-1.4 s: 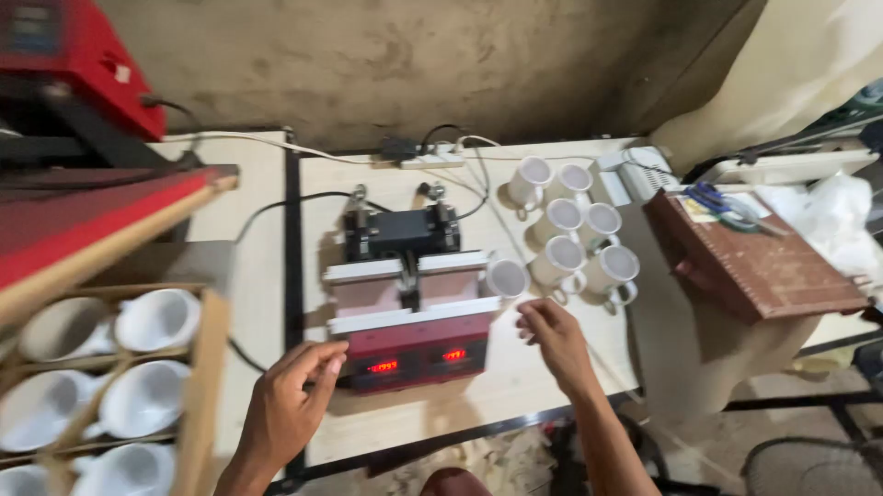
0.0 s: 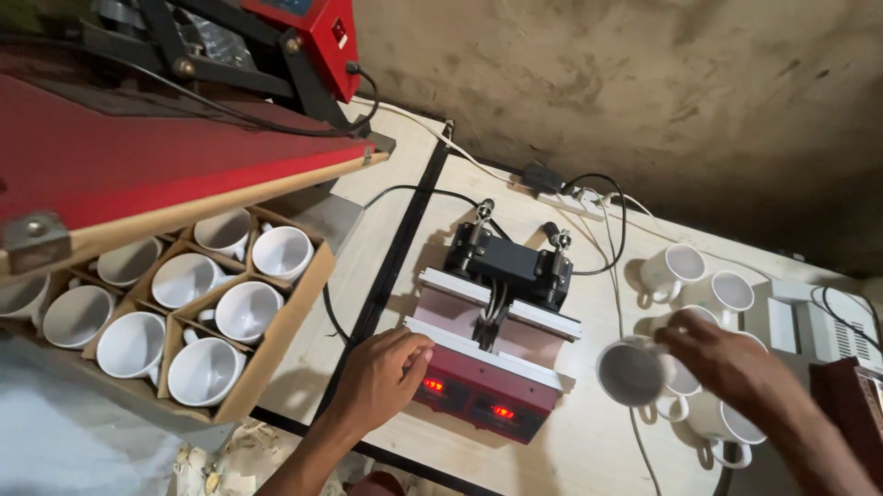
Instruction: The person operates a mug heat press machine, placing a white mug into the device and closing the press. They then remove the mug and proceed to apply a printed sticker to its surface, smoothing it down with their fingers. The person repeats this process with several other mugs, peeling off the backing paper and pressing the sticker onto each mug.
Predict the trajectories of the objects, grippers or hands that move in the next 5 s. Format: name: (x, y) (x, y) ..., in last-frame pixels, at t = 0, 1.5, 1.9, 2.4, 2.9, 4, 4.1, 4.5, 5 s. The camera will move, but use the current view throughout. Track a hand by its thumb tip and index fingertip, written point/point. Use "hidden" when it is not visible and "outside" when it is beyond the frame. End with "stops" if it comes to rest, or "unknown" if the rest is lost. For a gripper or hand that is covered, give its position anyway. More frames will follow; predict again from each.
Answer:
white mug with taped paper wrap: (635, 372) (393, 298) (392, 305) (424, 319) (428, 316) (437, 313) stops
black mug press lever: (494, 227) (494, 227) (494, 227) (494, 227) (494, 227) (494, 227) (494, 227) (489, 214) (500, 176)
left hand: (428, 354)/(426, 348) (402, 394)/(391, 396) (407, 398)/(397, 399) (414, 395)/(408, 390) (435, 396)/(431, 372) (433, 355)/(439, 348) (436, 356)/(441, 347) (439, 360)/(440, 347) (447, 361)/(442, 350)
right hand: (673, 354)/(650, 344) (399, 274)/(408, 274) (394, 285)/(399, 279) (430, 309)/(439, 295) (435, 311)/(445, 301) (448, 300)/(448, 290) (461, 272)/(464, 272) (499, 199)/(496, 212) (509, 162)/(499, 184)

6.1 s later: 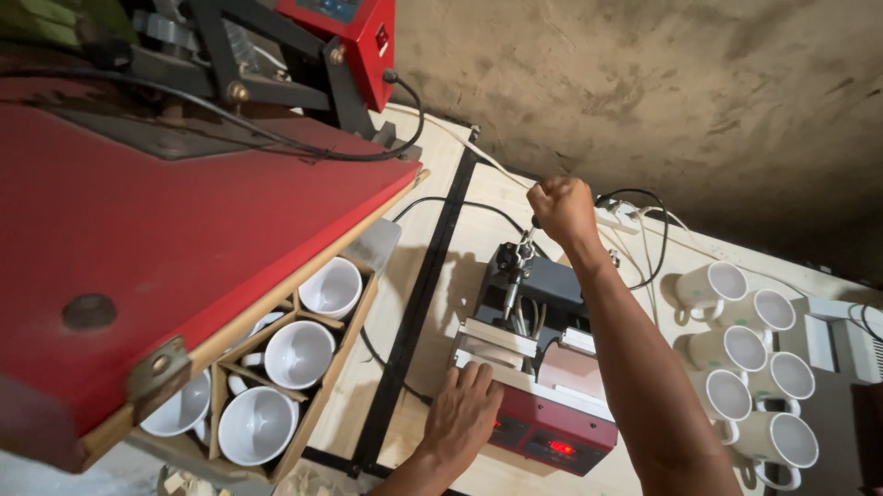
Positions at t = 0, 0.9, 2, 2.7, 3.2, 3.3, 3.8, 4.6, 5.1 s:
white mug with taped paper wrap: (330, 287) (330, 287) (323, 362) (464, 400) (695, 472) (744, 461) (669, 415) (646, 403) (637, 398)
black mug press lever: (546, 207) (524, 277) (535, 273) stops
left hand: (494, 403)/(487, 396) (504, 427)/(496, 407) (319, 336)/(302, 301) (488, 477)/(464, 351) outside/(675, 414) (652, 483)/(652, 413) (593, 475)/(586, 443) (593, 482)/(585, 452) (594, 483)/(587, 455)
right hand: (536, 188)/(547, 201) (501, 276)/(516, 270) (359, 317)/(359, 315) (563, 403)/(562, 369) (829, 494)/(795, 481) outside/(808, 479) (682, 421)/(682, 407) (660, 399)/(660, 391) (648, 389)/(652, 388)

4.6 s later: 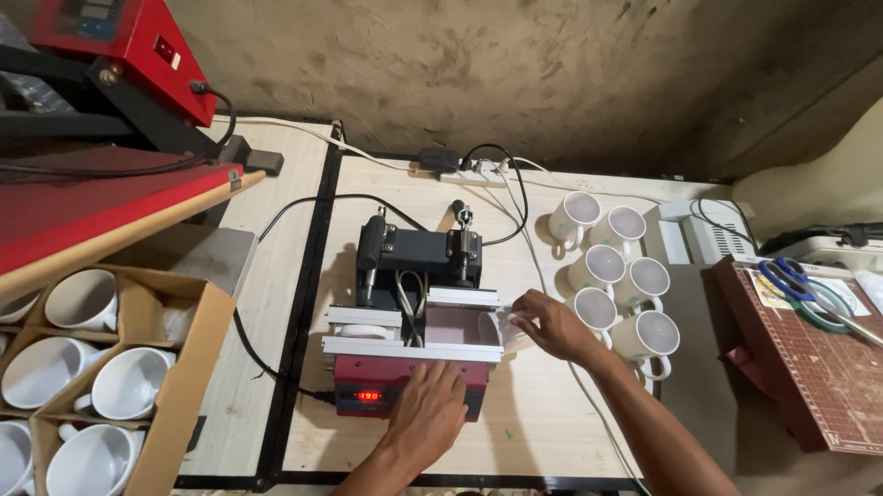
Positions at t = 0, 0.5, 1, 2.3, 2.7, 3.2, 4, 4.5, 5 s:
white mug with taped paper wrap: (508, 329) (497, 327) (455, 324) stops
black mug press lever: (459, 209) (459, 209) (459, 209) (459, 209) (459, 209) (461, 176) (468, 175) (463, 222) (459, 239)
left hand: (463, 411)/(455, 388) (465, 412)/(457, 390) (457, 409)/(450, 389) (443, 377)/(442, 370) (441, 382)/(437, 378) (451, 376)/(445, 374) (443, 380)/(440, 370) (440, 372)/(440, 367) (425, 376)/(421, 363)
right hand: (513, 321)/(516, 315) (500, 316)/(507, 315) (461, 323)/(466, 314) (456, 328)/(460, 317) (492, 214)/(490, 221) (491, 152)/(476, 181) (444, 122)/(469, 154) (453, 193)/(466, 220) (476, 279)/(484, 263)

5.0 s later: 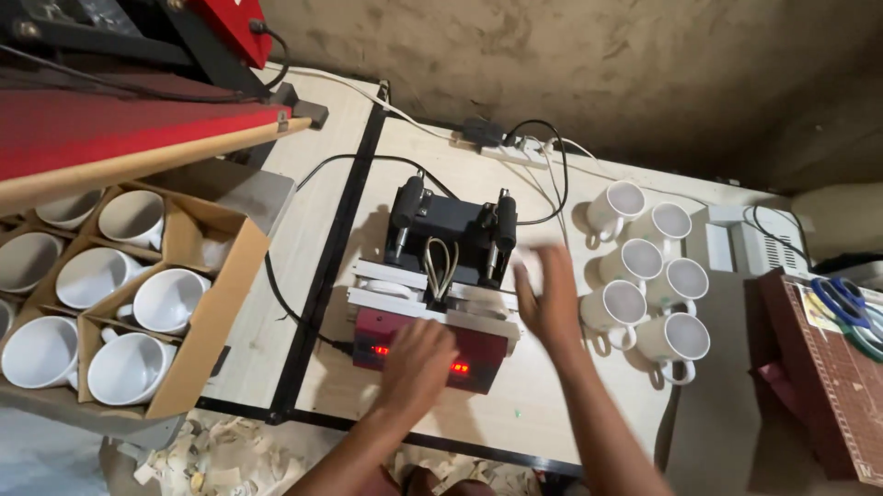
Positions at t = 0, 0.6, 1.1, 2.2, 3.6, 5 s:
white mug with yellow logo: (617, 207) (617, 207) (617, 207) (617, 207) (617, 207) (596, 201)
left hand: (450, 354)/(448, 340) (399, 403)/(396, 366) (377, 409)/(403, 361) (364, 374)/(357, 351) (393, 383)/(396, 370) (586, 229)/(580, 232)
right hand: (517, 265)/(529, 250) (459, 429)/(474, 382) (452, 427)/(482, 377) (494, 386)/(499, 380) (562, 410)/(559, 402) (702, 302)/(691, 295)

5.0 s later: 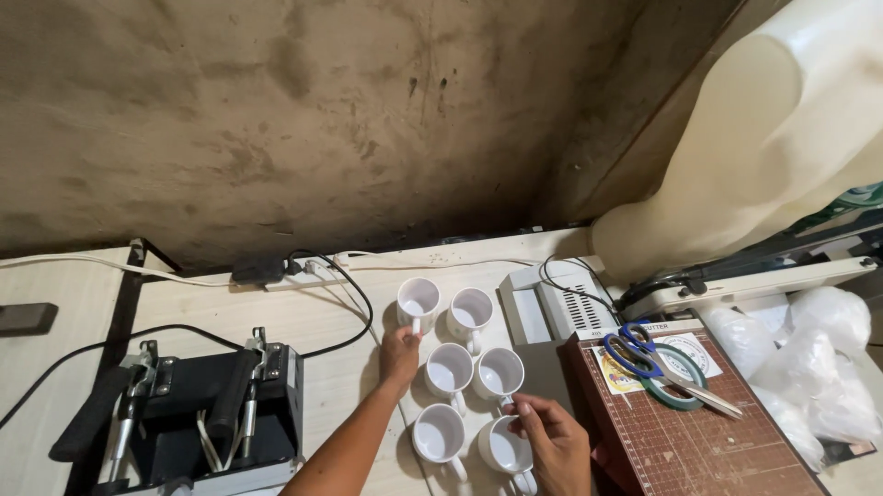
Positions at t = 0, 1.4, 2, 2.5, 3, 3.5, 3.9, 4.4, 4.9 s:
white mug with yellow logo: (418, 304) outside outside outside outside outside outside outside outside
white transfer paper strip with green tape: (417, 318) outside outside outside outside outside outside outside (445, 387)
left hand: (421, 334)/(419, 336) outside outside outside outside outside outside outside/(350, 478) outside/(383, 484)
right hand: (525, 407)/(517, 398) outside outside outside outside outside outside (444, 476)/(439, 447) (480, 336)/(475, 325)

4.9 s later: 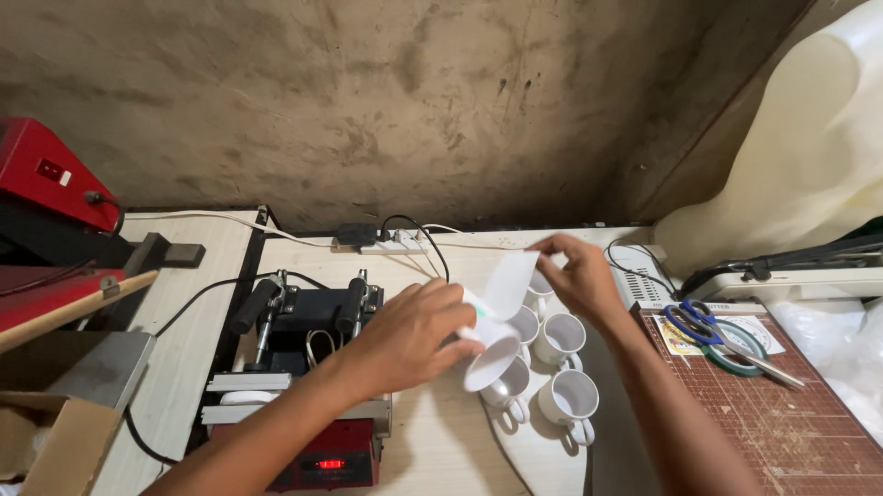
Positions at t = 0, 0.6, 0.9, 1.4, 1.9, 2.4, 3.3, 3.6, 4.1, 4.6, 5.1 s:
white mug with yellow logo: (483, 344) (463, 316) (470, 332) (471, 332) (468, 298) (479, 289) (462, 291) (462, 288) (464, 285) (475, 260) (486, 246)
white transfer paper strip with green tape: (509, 285) (476, 313) (492, 328) (530, 294) (470, 380) (461, 384) (549, 384) (523, 356) (451, 383) (426, 402) (459, 405)
left hand: (478, 348)/(465, 330) (458, 361)/(442, 347) (461, 383)/(444, 368) (461, 378)/(440, 363) (432, 295)/(438, 296) (453, 303)/(449, 304) (431, 290)/(435, 292) (434, 288)/(437, 293) (436, 283)/(436, 287) (465, 257)/(460, 260) (477, 252)/(472, 251)
right hand: (537, 259)/(533, 251) (512, 311)/(492, 287) (499, 309)/(492, 299) (534, 283)/(536, 274) (492, 394)/(478, 367) (473, 384)/(474, 397) (561, 364)/(559, 354) (502, 365)/(507, 338) (463, 363)/(462, 393) (436, 408)/(437, 393) (524, 333)/(518, 328)

